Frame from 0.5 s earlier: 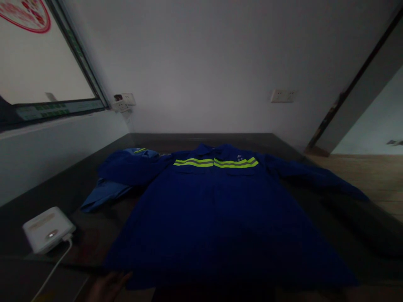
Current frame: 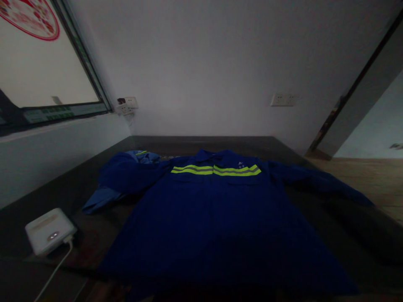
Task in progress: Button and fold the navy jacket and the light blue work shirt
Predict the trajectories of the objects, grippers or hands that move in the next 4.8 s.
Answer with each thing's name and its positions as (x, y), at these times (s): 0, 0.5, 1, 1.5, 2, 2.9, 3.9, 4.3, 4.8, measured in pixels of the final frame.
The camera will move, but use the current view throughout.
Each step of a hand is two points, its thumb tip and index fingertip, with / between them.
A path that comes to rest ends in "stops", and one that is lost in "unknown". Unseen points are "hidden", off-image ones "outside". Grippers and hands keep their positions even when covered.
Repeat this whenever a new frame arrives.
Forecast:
navy jacket with reflective stripe: hidden (216, 211) (215, 205) (212, 195) (212, 193) (211, 196) (211, 195) (211, 195) (211, 185)

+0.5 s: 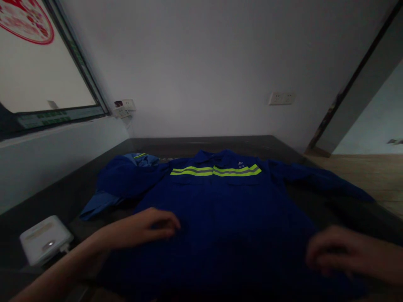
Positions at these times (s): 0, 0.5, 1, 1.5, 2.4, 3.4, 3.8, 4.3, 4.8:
navy jacket with reflective stripe: (217, 213) (216, 207) (213, 196) (213, 194) (212, 196) (212, 196) (212, 195) (211, 186) (212, 192)
left hand: (173, 232)/(179, 233) (225, 191)/(230, 184) (221, 184)/(226, 178) (220, 182)/(226, 176) (176, 159)/(173, 162) (186, 158)/(188, 156) unknown
right hand: (298, 249)/(305, 258) (220, 156)/(216, 156) (203, 153)/(198, 152) (203, 149)/(199, 150) (199, 152)/(196, 150) (199, 154)/(197, 151) (197, 152)/(197, 150) (220, 146)/(216, 147) (217, 149)/(220, 153)

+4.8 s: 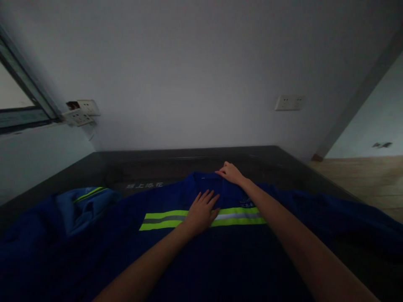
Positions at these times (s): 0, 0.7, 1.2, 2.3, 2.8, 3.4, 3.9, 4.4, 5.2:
navy jacket with reflective stripe: (213, 252) (212, 252) (212, 255) (213, 260) stops
left hand: (219, 210)/(220, 196) (198, 174)/(197, 168) (192, 171)/(190, 171) (209, 201)/(210, 201) (208, 204)/(210, 197) (215, 205)/(212, 192) (217, 209)/(214, 195) stops
right hand: (216, 173)/(219, 177) (219, 174)/(219, 169) (222, 172)/(221, 169) (214, 199)/(213, 201) (213, 203)/(214, 202) (190, 172)/(193, 171) (191, 170)/(191, 169) (189, 173)/(187, 172) (185, 186)/(186, 176)

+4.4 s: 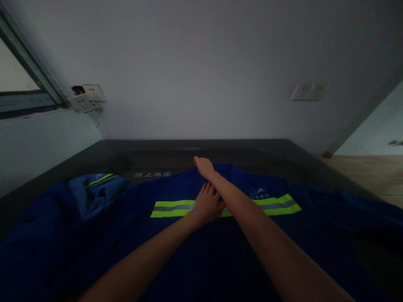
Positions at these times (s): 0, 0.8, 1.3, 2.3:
left hand: (226, 202)/(223, 188) (226, 202)/(223, 188) (227, 201)/(225, 185) (224, 201)/(232, 189)
right hand: (197, 164)/(195, 163) (193, 176)/(194, 167) (226, 157)/(223, 156) (225, 164)/(228, 165)

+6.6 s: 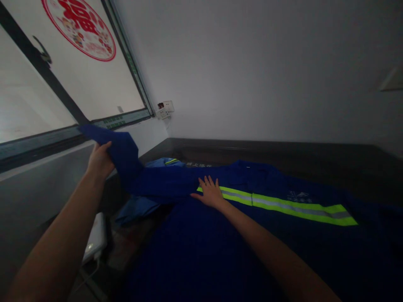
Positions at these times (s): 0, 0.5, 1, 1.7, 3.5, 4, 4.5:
left hand: (115, 144)/(115, 138) (230, 211)/(239, 194) (185, 177)/(197, 173) (201, 170)/(201, 173) (170, 207)/(180, 204) (184, 203)/(187, 197) (195, 171)/(195, 169)
right hand: (191, 193)/(200, 178) (236, 175)/(234, 174) (247, 186)/(245, 174) (337, 226)/(334, 207) unknown

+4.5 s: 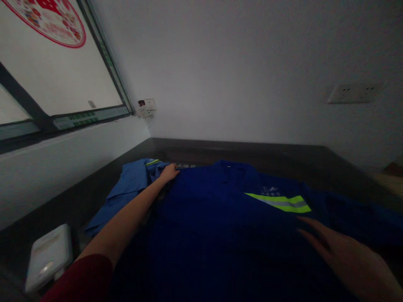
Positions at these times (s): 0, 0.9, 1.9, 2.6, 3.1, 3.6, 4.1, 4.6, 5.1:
navy jacket with reflective stripe: (225, 239) (218, 234) (227, 223) (233, 227) (231, 243) (226, 248) (226, 244) (228, 242) (228, 242)
left hand: (178, 171)/(178, 170) (183, 169)/(185, 168) (184, 167)/(185, 166) (202, 174)/(206, 168) (190, 159)/(193, 159) (155, 213)/(162, 200) (149, 213)/(162, 205) (167, 182)/(170, 178) (180, 182)/(183, 175)
right hand: (299, 234)/(296, 223) (156, 211)/(154, 204) (151, 219)/(151, 202) (150, 222)/(152, 203) (226, 260)/(218, 237) (308, 268)/(289, 244) (323, 279)/(293, 254) (303, 279)/(290, 253) (300, 276)/(289, 252)

